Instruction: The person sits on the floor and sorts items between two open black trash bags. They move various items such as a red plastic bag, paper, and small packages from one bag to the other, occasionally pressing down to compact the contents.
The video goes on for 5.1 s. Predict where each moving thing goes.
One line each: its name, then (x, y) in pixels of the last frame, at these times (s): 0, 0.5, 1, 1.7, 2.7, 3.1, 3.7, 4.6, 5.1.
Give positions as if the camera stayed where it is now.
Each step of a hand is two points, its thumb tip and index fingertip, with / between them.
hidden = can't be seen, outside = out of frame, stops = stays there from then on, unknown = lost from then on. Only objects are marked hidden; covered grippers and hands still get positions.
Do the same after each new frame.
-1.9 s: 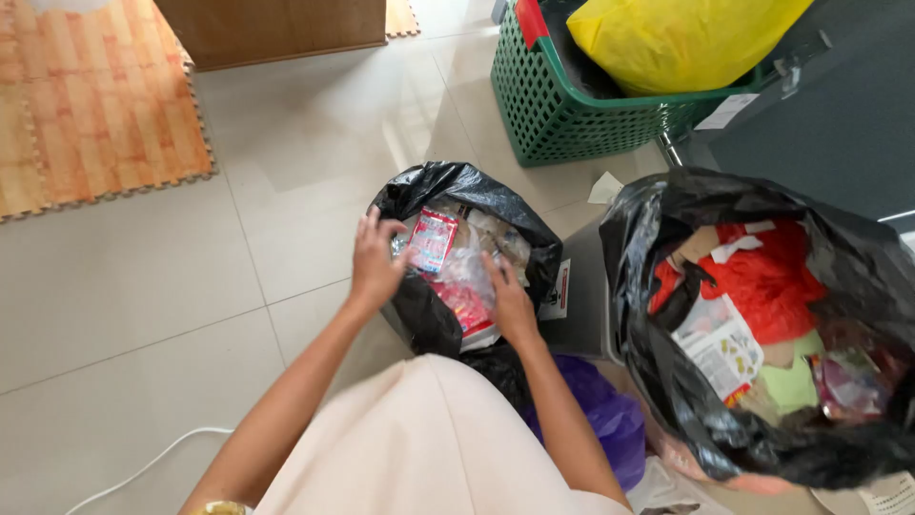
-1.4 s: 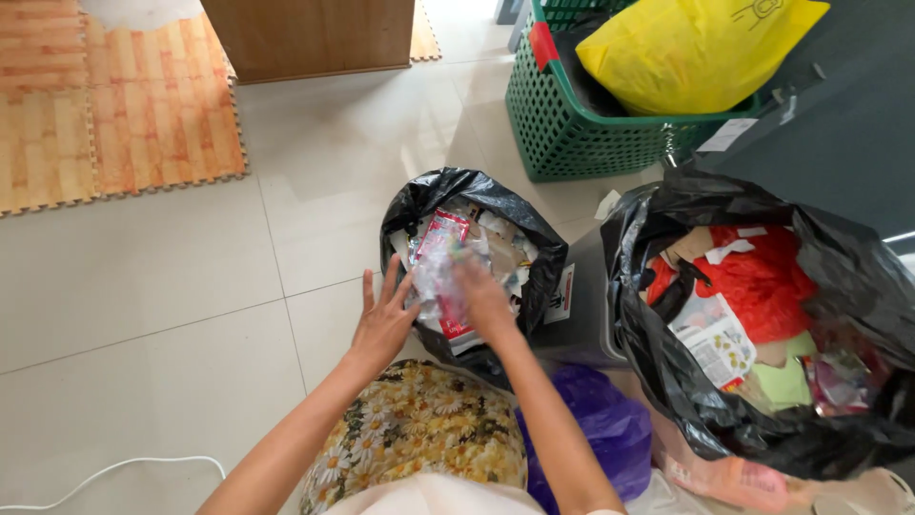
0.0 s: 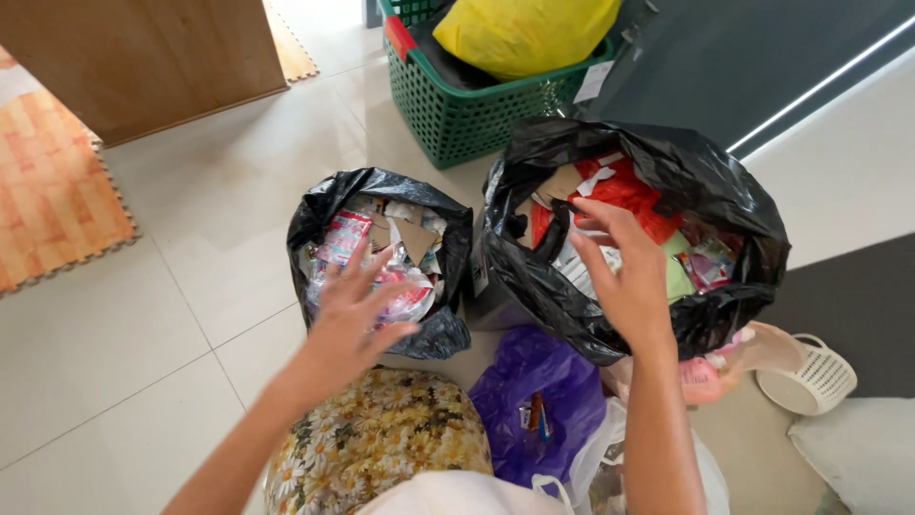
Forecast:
small black trash bag: (379, 262) (379, 262) (379, 262) (379, 262) (367, 264) (350, 285) (362, 261) stops
large black trash bag: (633, 236) (623, 239) (620, 239) (614, 236) (606, 243) (606, 243) (606, 243) (625, 241) (612, 262)
red plastic bag: (626, 193) (626, 193) (626, 193) (626, 193) (626, 193) (626, 193) (626, 193) (583, 225) (573, 250)
white printed wrapper with black strip: (583, 260) (583, 260) (559, 275) (570, 265) (340, 286) (341, 319) (345, 277) stops
left hand: (412, 330)/(413, 287) (495, 290)/(489, 276) (508, 294)/(514, 232) (490, 317)/(487, 256) (293, 330)/(290, 309) (276, 343)/(271, 302) (299, 333)/(282, 293) (534, 208)/(535, 187) (537, 186)/(547, 151)
right hand: (574, 248)/(579, 213) (571, 276)/(564, 257) (568, 249)/(597, 194) (558, 275)/(572, 217) (344, 351)/(331, 316) (324, 380)/(300, 356) (481, 299)/(473, 276) (592, 206)/(635, 158) (596, 276)/(582, 222)

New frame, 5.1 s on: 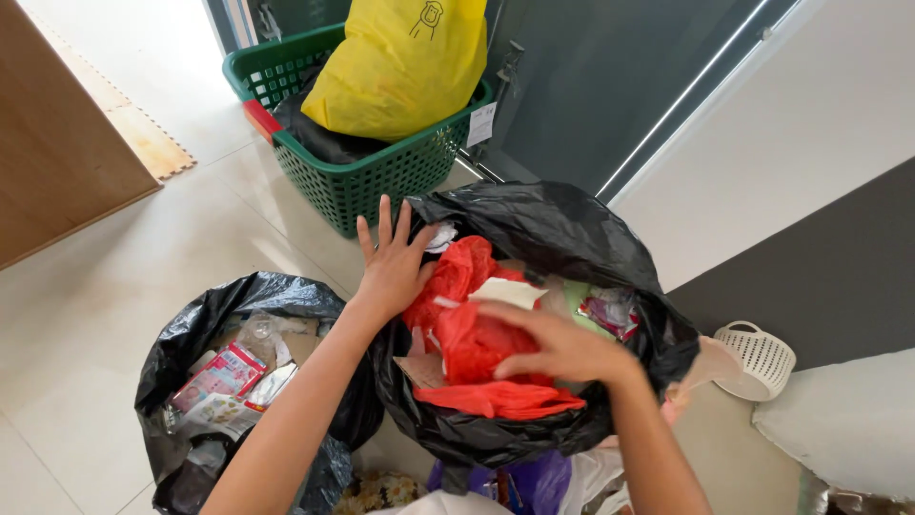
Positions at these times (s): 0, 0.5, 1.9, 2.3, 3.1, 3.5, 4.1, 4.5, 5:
small black trash bag: (250, 389) (250, 389) (250, 389) (250, 389) (250, 389) (250, 389) (250, 389) (268, 391) (267, 412)
large black trash bag: (532, 323) (514, 318) (524, 307) (525, 309) (528, 290) stops
red plastic bag: (479, 336) (498, 353) (497, 306) (492, 299) (496, 336) (480, 341) (285, 298) (239, 423) (250, 442)
left hand: (434, 264)/(434, 225) (466, 384)/(440, 292) (448, 330)/(443, 283) (432, 332)/(418, 275) (486, 350)/(460, 260) (496, 311)/(479, 264) (253, 444)/(236, 423) (177, 471)/(165, 435) (169, 452)/(130, 430)
right hand: (503, 371)/(476, 310) (591, 317)/(607, 277) (524, 310)/(530, 257) (541, 304)/(520, 272) (485, 309)/(504, 303) (482, 301)/(484, 251) (297, 311)/(288, 284) (258, 440)/(204, 412) outside/(211, 450)

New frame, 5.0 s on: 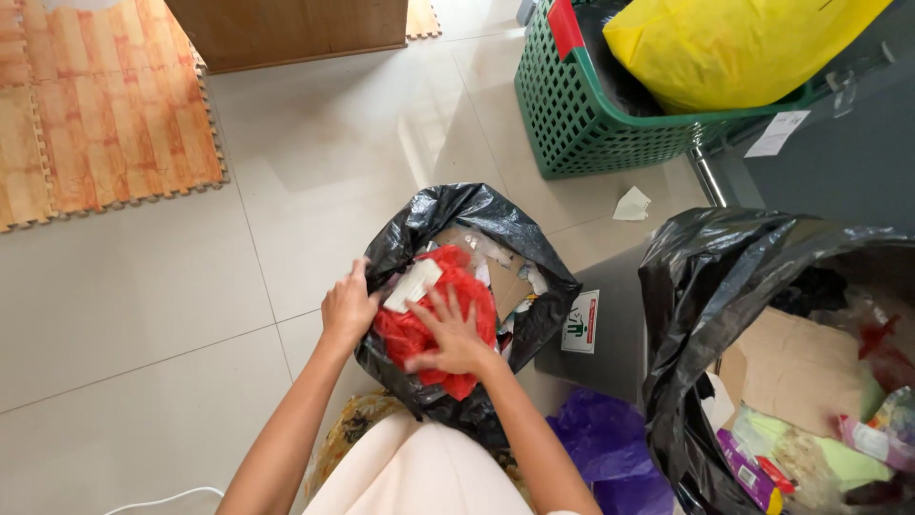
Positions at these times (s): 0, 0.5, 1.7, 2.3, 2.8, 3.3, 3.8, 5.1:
small black trash bag: (465, 303) (480, 287) (507, 294) (507, 294) (507, 294) (507, 294) (507, 294) (491, 300)
large black trash bag: (793, 365) (793, 365) (793, 365) (793, 365) (781, 374) (786, 372) (802, 380) (833, 384)
red plastic bag: (436, 318) (458, 304) (498, 344) stops
brown cardboard piece: (798, 369) (798, 369) (798, 369) (815, 352) (798, 348) (801, 352) (808, 359) (485, 281)
crumpled white paper: (738, 249) (738, 249) (738, 249) (734, 249) (756, 353) (716, 323) (810, 362) (447, 293)
left hand: (383, 290)/(365, 254) (401, 269)/(394, 271) (685, 430)/(702, 385) (711, 338)/(717, 293) (669, 361)/(711, 291) (636, 336)/(694, 269) (682, 343)/(742, 274) (394, 303)/(404, 256)
right hand: (409, 374)/(407, 306) (419, 339)/(426, 286) (682, 386)/(721, 320) (721, 300)/(762, 241) (724, 408)/(759, 343) (693, 381)/(729, 320) (821, 406)/(837, 349) (435, 334)/(444, 284)

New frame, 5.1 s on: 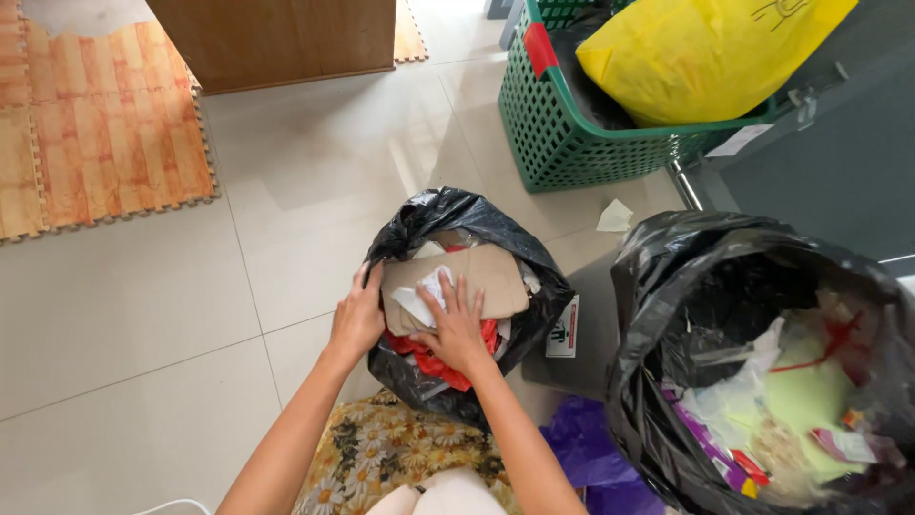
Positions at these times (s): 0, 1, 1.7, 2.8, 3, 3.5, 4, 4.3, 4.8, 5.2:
crumpled white paper: (423, 296) (446, 302) stops
crumpled black plastic bundle: (722, 315) (722, 315) (687, 296) (837, 348) (822, 342) (873, 317) (518, 247) (478, 288) (487, 280) (492, 290)
left hand: (371, 308)/(379, 261) (405, 324)/(401, 266) (648, 324)/(678, 270) (770, 381)/(860, 277) (759, 346)/(825, 282) (568, 303)/(582, 245) (416, 346)/(413, 313) (482, 350)/(492, 288) (487, 333)/(508, 292) (499, 323)/(516, 309)
right hand: (413, 338)/(419, 287) (473, 338)/(464, 305) (640, 330)/(704, 263) (862, 392)/(856, 354) (831, 378)/(854, 339) (814, 331)/outside (510, 260)/(528, 233) (478, 312)/(497, 277) (536, 319)/(533, 311) (547, 352)/(537, 340)

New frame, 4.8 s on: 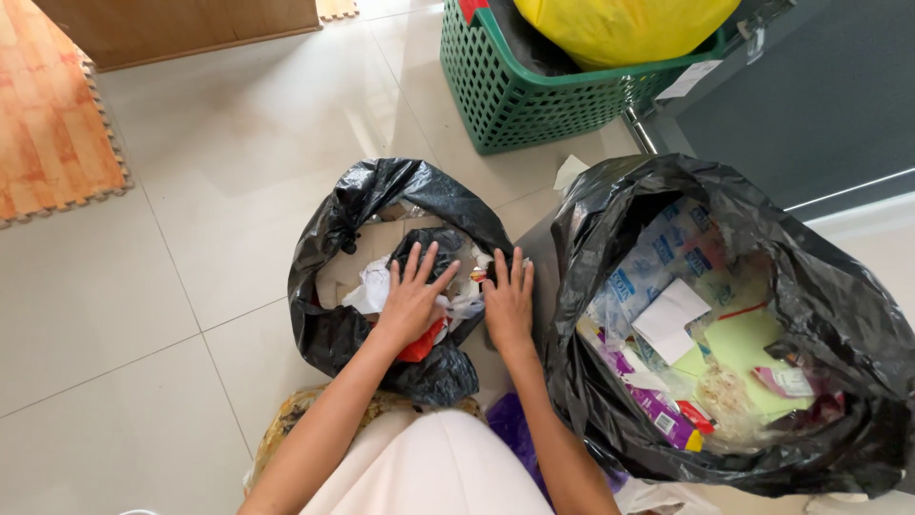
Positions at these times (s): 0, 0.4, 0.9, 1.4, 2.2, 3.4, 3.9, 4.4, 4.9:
small black trash bag: (400, 279) (396, 275) (397, 282) (397, 281) (411, 264) stops
large black trash bag: (732, 326) (732, 326) (732, 326) (732, 326) (732, 326) (732, 326) (705, 308) (716, 307) (727, 306)
crumpled black plastic bundle: (433, 255) (447, 265) (454, 259) stops
clear blue-printed plastic packaging: (655, 260) (655, 260) (655, 260) (655, 260) (655, 260) (666, 243) (640, 268) (690, 271) (774, 274)
left hand: (442, 309)/(459, 265) (459, 297)/(476, 282) (422, 310)/(437, 293) (318, 316)/(308, 288) (315, 299)/(309, 242) (586, 293)/(612, 235) (582, 254)/(580, 244) (570, 260)/(605, 193) (491, 242)/(487, 187)
right hand: (490, 291)/(485, 282) (499, 324)/(487, 313) (497, 335)/(474, 311) (366, 312)/(378, 262) (364, 312)/(367, 267) (671, 292)/(667, 267) (591, 306)/(629, 225) (709, 305)/(701, 263) (846, 317)/(852, 288)

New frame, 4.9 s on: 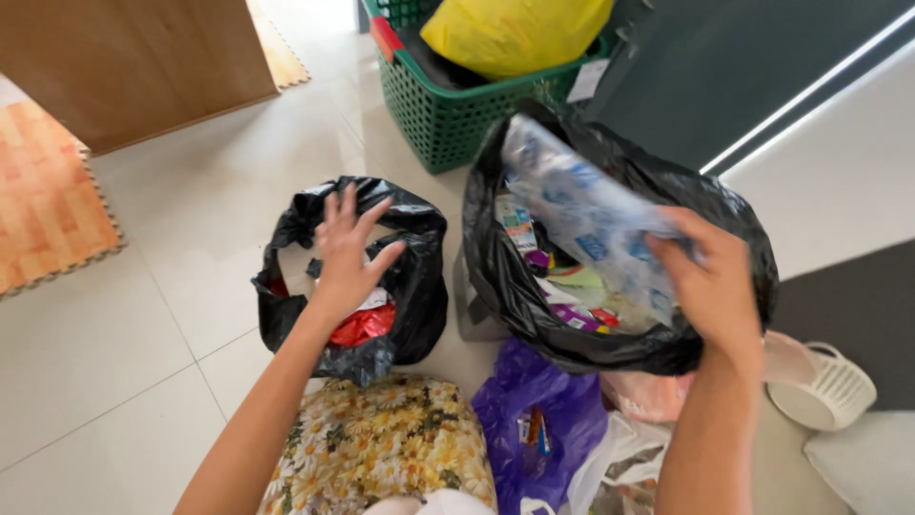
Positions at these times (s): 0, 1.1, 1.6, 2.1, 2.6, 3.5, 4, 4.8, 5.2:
small black trash bag: (353, 279) (349, 303) (345, 295) (354, 305) (348, 295) stops
clear blue-printed plastic packaging: (589, 217) (325, 279) (330, 284) (348, 285) (348, 286) (339, 278) (343, 271) (350, 282) (343, 273)
left hand: (396, 249)/(382, 204) (261, 279)/(276, 236) (262, 293)/(278, 251) (342, 323)/(341, 284) (339, 317)/(335, 279) (387, 324)/(387, 299) (307, 370)/(301, 342) (289, 304)/(271, 263) (279, 319)/(272, 281)
right hand: (652, 240)/(648, 216) (311, 336)/(303, 298) (306, 321)/(307, 283) (359, 312)/(366, 276) (363, 305)/(363, 273) (439, 321)/(429, 315) (402, 356)/(396, 347) (339, 339)/(336, 292) (345, 310)/(340, 275)

